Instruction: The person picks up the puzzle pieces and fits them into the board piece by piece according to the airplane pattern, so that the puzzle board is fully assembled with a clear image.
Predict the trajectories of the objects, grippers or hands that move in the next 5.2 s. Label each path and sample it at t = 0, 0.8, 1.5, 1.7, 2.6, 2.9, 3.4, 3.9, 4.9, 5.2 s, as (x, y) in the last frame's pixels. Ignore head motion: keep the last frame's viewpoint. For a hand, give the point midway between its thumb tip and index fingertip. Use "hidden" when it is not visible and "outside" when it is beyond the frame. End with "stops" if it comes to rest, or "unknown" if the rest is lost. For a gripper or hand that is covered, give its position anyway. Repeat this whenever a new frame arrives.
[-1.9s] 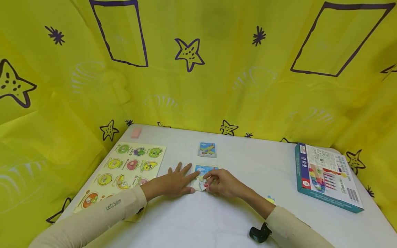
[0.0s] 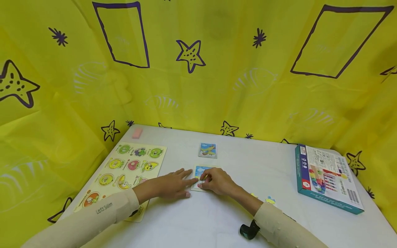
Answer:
right hand: (202, 185) (202, 186) (202, 185) (202, 185) (209, 181) (225, 181) (251, 194) (255, 198) (254, 200) (251, 195)

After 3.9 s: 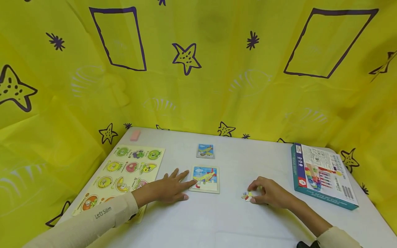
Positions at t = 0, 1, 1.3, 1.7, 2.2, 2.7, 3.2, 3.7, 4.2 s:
puzzle piece with yellow and red pattern: (249, 196) (248, 194) (246, 190) (239, 188) (232, 189) (227, 189) (221, 188) (215, 186) (210, 184)
right hand: (253, 196) (252, 198) (248, 194) (242, 189) (234, 190) (230, 189) (224, 191) (220, 189) (215, 186)

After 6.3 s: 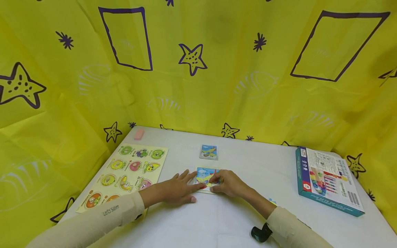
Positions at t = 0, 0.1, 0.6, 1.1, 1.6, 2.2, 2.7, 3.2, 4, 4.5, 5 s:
puzzle piece with blue and yellow pattern: (272, 201) (272, 201) (272, 201) (272, 201) (272, 201) (272, 201) (272, 201) (272, 201) (274, 205) (272, 204) (264, 202)
right hand: (213, 187) (213, 187) (212, 188) (213, 188) (213, 188) (231, 182) (260, 192) (275, 202) (275, 205) (273, 204) (265, 201)

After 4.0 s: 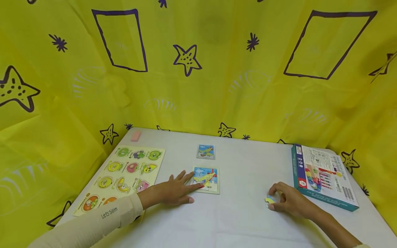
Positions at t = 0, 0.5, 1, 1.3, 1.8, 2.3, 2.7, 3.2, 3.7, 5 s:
puzzle piece with blue and yellow pattern: (270, 202) (268, 201) (260, 199) (258, 200) (251, 200) (245, 198) (242, 198) (237, 196) (232, 195) (215, 185)
right hand: (272, 202) (269, 201) (262, 198) (260, 198) (253, 199) (248, 199) (245, 198) (242, 200) (237, 197) (221, 188)

